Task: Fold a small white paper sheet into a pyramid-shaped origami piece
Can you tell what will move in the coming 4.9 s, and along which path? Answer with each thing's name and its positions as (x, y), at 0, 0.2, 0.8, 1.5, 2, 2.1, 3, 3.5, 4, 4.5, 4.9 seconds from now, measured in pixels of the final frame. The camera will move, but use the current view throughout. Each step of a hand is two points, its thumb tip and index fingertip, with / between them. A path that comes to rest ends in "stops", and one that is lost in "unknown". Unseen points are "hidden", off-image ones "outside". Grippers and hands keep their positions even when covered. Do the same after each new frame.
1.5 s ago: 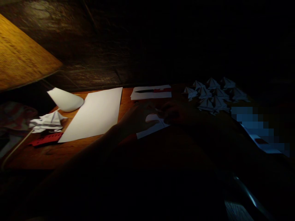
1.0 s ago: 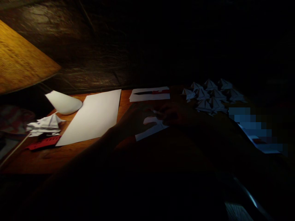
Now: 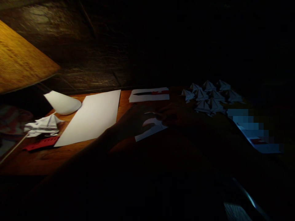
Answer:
small white paper sheet: (153, 128) (153, 127) (154, 127) (156, 125) (156, 124) (157, 124) (157, 124) (157, 124) (157, 123) (158, 122) (159, 122)
left hand: (152, 124)/(156, 117) (152, 124)/(157, 117) (155, 124)/(158, 117) (159, 125)/(158, 119) stops

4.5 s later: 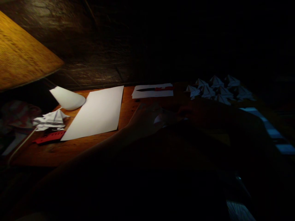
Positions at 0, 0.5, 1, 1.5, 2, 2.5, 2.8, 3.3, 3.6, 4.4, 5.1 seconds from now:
small white paper sheet: (161, 119) (162, 119) (163, 119) (164, 120) (159, 117) (160, 116) (160, 117) (160, 116) (160, 116) (158, 116) (155, 117)
left hand: (162, 122)/(163, 114) (162, 122)/(163, 114) (163, 122)/(164, 112) (162, 123)/(162, 114) (159, 119)/(160, 112) stops
right hand: (185, 115)/(177, 117) (190, 116)/(183, 119) (196, 115)/(190, 120) unknown

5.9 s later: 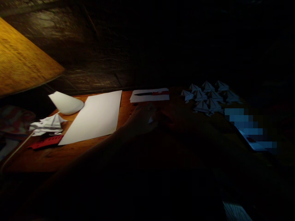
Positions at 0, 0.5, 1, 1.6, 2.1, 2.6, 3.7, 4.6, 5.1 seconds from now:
right hand: (161, 121)/(157, 116) (161, 122)/(156, 117) (162, 121)/(157, 116) (164, 113)/(160, 115) (168, 113)/(161, 113) (168, 113)/(162, 113) (170, 113)/(163, 112) stops

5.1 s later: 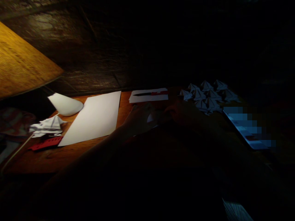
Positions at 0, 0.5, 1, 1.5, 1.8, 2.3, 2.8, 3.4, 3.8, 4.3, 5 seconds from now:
small white paper sheet: (153, 118) (153, 119) (154, 119) (154, 119) (154, 119) (152, 120) (152, 119) (150, 120) (150, 122) (153, 120) (164, 129)
left hand: (157, 121)/(158, 110) (157, 121)/(157, 111) (157, 121)/(157, 113) (155, 122)/(157, 114) (155, 122)/(158, 112) (155, 121)/(158, 113) (154, 119)/(154, 110) (153, 118)/(150, 111) (150, 116)/(150, 109) (151, 115)/(149, 109) (155, 122)/(154, 121)
right hand: (171, 112)/(164, 112) (172, 112)/(165, 113) (175, 113)/(168, 114) (180, 114)/(175, 116) (184, 113)/(182, 116) (170, 117)/(164, 119) (169, 118)/(164, 119) (166, 120)/(164, 115) (165, 118)/(162, 114) (170, 103)/(169, 106) (169, 97)/(172, 102)

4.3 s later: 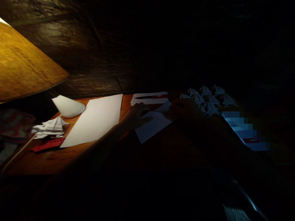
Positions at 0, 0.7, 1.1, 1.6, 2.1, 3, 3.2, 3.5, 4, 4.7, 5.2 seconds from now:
small white paper sheet: (154, 122) (165, 131) (162, 137) (167, 126) (168, 123) (169, 123) (170, 122) (170, 122) (170, 120) (170, 121) (171, 124)
left hand: (152, 118)/(150, 112) (156, 125)/(155, 123) (160, 122)/(157, 122) (156, 111)/(155, 107) (153, 109)/(150, 109) (152, 108)/(149, 109) (152, 108)/(149, 109) (151, 108)/(149, 108) (148, 107)/(149, 105) (146, 107)/(148, 105) (145, 103)/(148, 101)
right hand: (171, 106)/(170, 109) (170, 101)/(172, 106) (165, 105)/(166, 103) (164, 114)/(165, 114) (167, 112)/(168, 113) (168, 111)/(170, 110) (168, 111)/(170, 109) (169, 110)/(170, 107) unknown

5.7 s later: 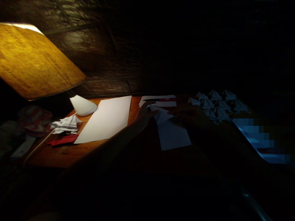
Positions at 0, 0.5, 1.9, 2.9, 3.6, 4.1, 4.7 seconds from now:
small white paper sheet: (172, 130) (171, 129) (174, 126) (175, 127) (179, 136) stops
left hand: (161, 112)/(156, 103) (163, 109)/(158, 103) (166, 114)/(165, 116) (166, 115)/(165, 116) (168, 125)/(170, 122) (166, 124)/(169, 121) (165, 125)/(169, 121)
right hand: (175, 115)/(170, 114) (171, 116)/(171, 118) (172, 111)/(169, 110) (173, 113)/(171, 112) (175, 120)/(171, 118) (170, 123)/(167, 116) (168, 125)/(167, 116)

